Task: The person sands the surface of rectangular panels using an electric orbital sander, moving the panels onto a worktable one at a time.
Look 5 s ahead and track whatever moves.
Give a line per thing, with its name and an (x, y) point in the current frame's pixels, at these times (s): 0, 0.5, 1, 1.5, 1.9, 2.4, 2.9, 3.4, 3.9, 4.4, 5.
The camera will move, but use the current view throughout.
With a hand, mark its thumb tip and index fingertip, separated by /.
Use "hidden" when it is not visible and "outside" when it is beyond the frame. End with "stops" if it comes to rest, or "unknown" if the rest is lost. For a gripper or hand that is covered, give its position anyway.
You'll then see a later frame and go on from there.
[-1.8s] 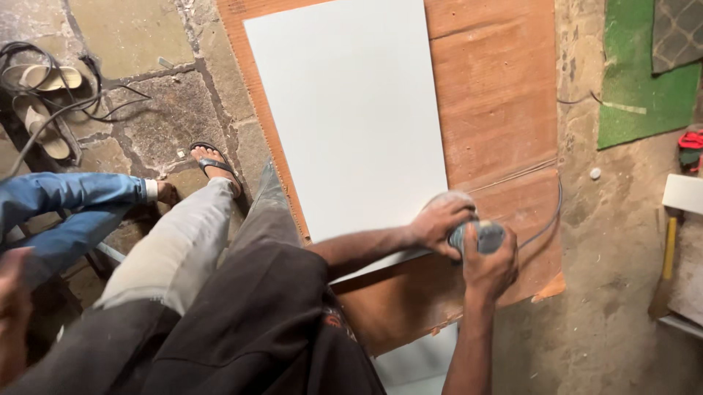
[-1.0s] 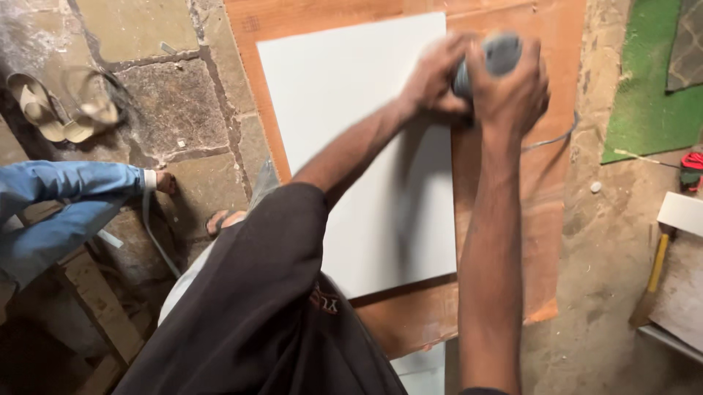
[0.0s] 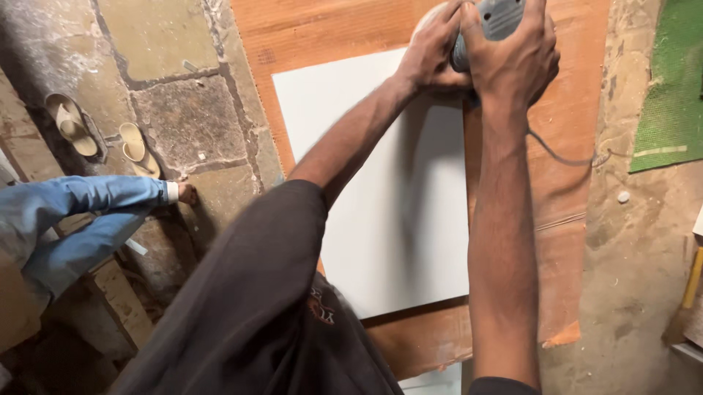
grey-blue electric orbital sander: (483, 31) (490, 280) (491, 132) (501, 197) (497, 263) (493, 41) (495, 286) (489, 155) (435, 273) (434, 323) (361, 325)
left hand: (480, 80)/(475, 12) (474, 296)/(491, 253) (476, 167)/(486, 113) (484, 224)/(496, 172) (478, 283)/(496, 237) (480, 95)/(483, 29) (474, 304)/(493, 260) (469, 190)/(480, 139) (409, 287)/(437, 239) (406, 329)/(442, 300) (341, 322)/(380, 303)
right hand: (472, 20)/(528, 2) (483, 270)/(517, 272) (478, 120)/(520, 121) (491, 188)/(534, 184) (491, 254)/(525, 256) (476, 26)/(530, 22) (487, 280)/(522, 281) (475, 151)/(516, 150) (415, 277)/(456, 278) (434, 321)/(466, 329) (366, 324)/(389, 331)

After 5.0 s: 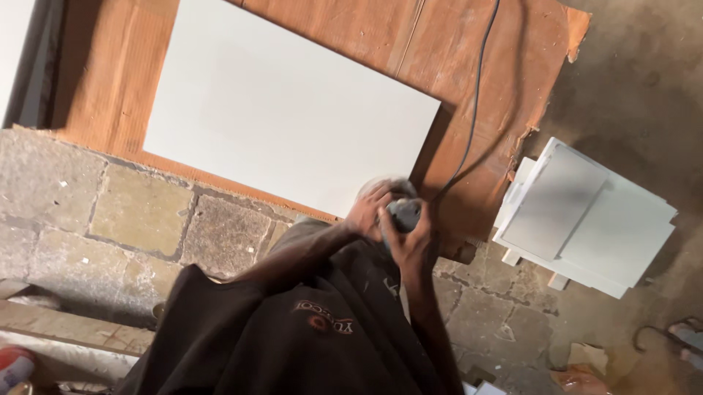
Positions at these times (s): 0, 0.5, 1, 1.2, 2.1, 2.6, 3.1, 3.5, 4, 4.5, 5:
grey-blue electric orbital sander: (400, 214) (433, 140) (445, 118) (437, 135) (401, 191) (447, 89) (388, 209) (426, 116) (405, 172) (394, 208) (439, 83)
left hand: (397, 229)/(404, 188) (429, 172)/(428, 122) (440, 145)/(439, 101) (431, 160)/(432, 116) (402, 216)/(398, 169) (439, 133)/(437, 88) (392, 217)/(393, 184) (425, 147)/(421, 103) (404, 192)/(402, 152) (394, 221)/(394, 183) (431, 128)/(425, 88)
right hand: (388, 207)/(409, 193) (421, 134)/(457, 129) (432, 103)/(468, 92) (424, 124)/(454, 117) (387, 193)/(428, 174) (429, 92)/(462, 76) (373, 215)/(409, 196) (412, 112)/(442, 107) (395, 168)/(430, 152) (386, 209)/(421, 192) (421, 91)/(457, 82)

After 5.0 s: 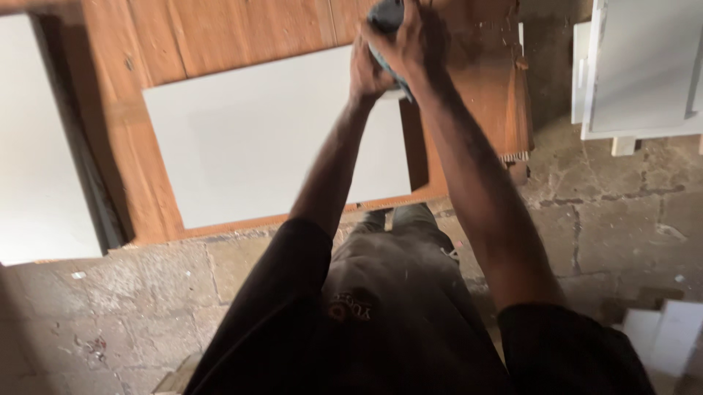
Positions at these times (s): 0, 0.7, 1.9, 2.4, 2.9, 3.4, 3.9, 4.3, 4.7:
grey-blue electric orbital sander: (386, 31) (396, 47) (403, 195) (396, 62) (393, 71) (382, 62) (395, 109) (396, 157) (402, 161)
left hand: (408, 76)/(381, 43) (413, 91)/(387, 49) (415, 201)/(395, 161) (413, 92)/(389, 56) (406, 100)/(389, 60) (402, 96)/(384, 52) (409, 137)/(392, 96) (410, 176)/(395, 137) (418, 185)/(398, 139)
right hand: (367, 51)/(399, 18) (374, 57)/(414, 22) (382, 192)/(409, 160) (373, 61)/(413, 30) (371, 69)/(400, 48) (358, 58)/(391, 38) (371, 108)/(407, 83) (371, 164)/(400, 145) (379, 171)/(406, 149)

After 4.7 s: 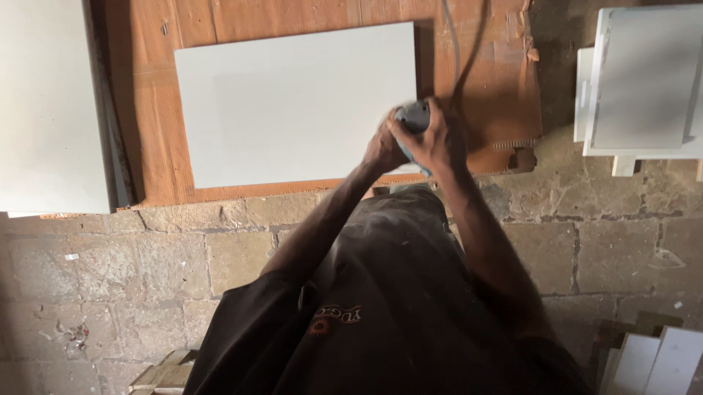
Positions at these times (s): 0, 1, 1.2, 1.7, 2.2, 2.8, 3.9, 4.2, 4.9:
grey-blue electric orbital sander: (411, 125) (425, 136) (424, 137) (411, 116) (413, 70) (406, 43) (382, 9) (383, 6) (308, 18)
left hand: (423, 155)/(408, 108) (432, 162)/(422, 122) (430, 163)/(420, 124) (423, 146)/(406, 100) (427, 108)/(404, 55) (424, 85)/(393, 33) (407, 47)/(379, 11) (406, 44)/outside (331, 40)/(310, 7)
right hand: (391, 123)/(417, 108) (406, 139)/(438, 118) (404, 139)/(435, 118) (390, 114)/(415, 94) (390, 63)/(417, 44) (384, 32)/(410, 9) (364, 2)/outside (366, 5)/outside (284, 29)/outside

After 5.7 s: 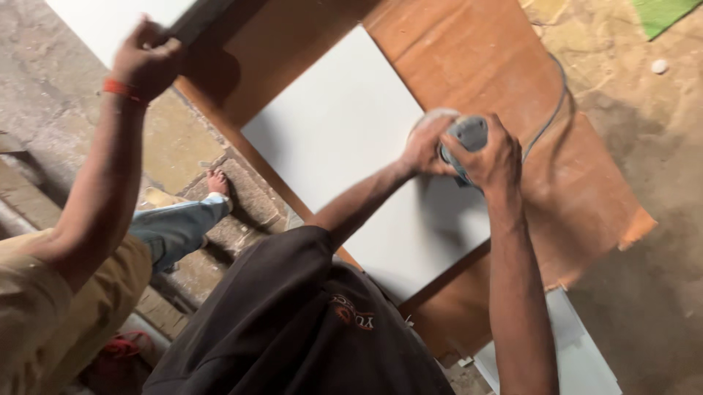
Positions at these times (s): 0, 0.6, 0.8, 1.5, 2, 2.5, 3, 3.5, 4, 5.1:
grey-blue electric orbital sander: (460, 142) (505, 211) (490, 185) (421, 83) (388, 35) (434, 102) (364, 163) (335, 93) (328, 49) (298, 32)
left hand: (463, 169)/(459, 119) (499, 235)/(505, 187) (486, 211)/(488, 161) (428, 114)/(418, 63) (404, 67)/(382, 16) (442, 130)/(427, 80) (382, 186)/(370, 140) (341, 118)/(335, 72) (337, 89)/(333, 40) (320, 75)/(310, 28)
right hand: (441, 137)/(471, 120) (492, 208)/(519, 190) (474, 181)/(502, 163) (397, 79)/(426, 56) (358, 31)/(389, 6) (410, 102)/(438, 79) (338, 161)/(372, 138) (293, 74)/(337, 71) (295, 31)/(341, 31) (259, 15)/(303, 10)

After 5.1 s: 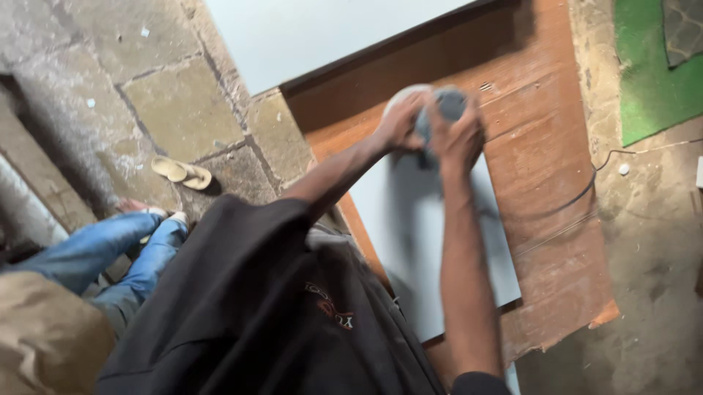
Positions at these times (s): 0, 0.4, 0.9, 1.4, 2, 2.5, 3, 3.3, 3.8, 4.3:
grey-blue electric orbital sander: (436, 113) (378, 238) (403, 262) (391, 235) (429, 336) (439, 210) (505, 231) (512, 257) (471, 180) (443, 265)
left hand: (432, 147)/(436, 105) (381, 243)/(377, 209) (403, 265)/(395, 236) (392, 245)/(385, 210) (421, 340)/(424, 305) (433, 239)/(434, 191) (486, 241)/(495, 202) (488, 267)/(507, 235) (455, 204)/(475, 166) (420, 270)/(444, 240)
right hand: (426, 102)/(454, 104) (360, 241)/(391, 218) (391, 279)/(413, 262) (374, 255)/(398, 238) (416, 347)/(441, 326) (427, 219)/(454, 206) (506, 233)/(526, 226) (516, 254)/(534, 252) (461, 182)/(490, 172) (438, 274)/(466, 267)

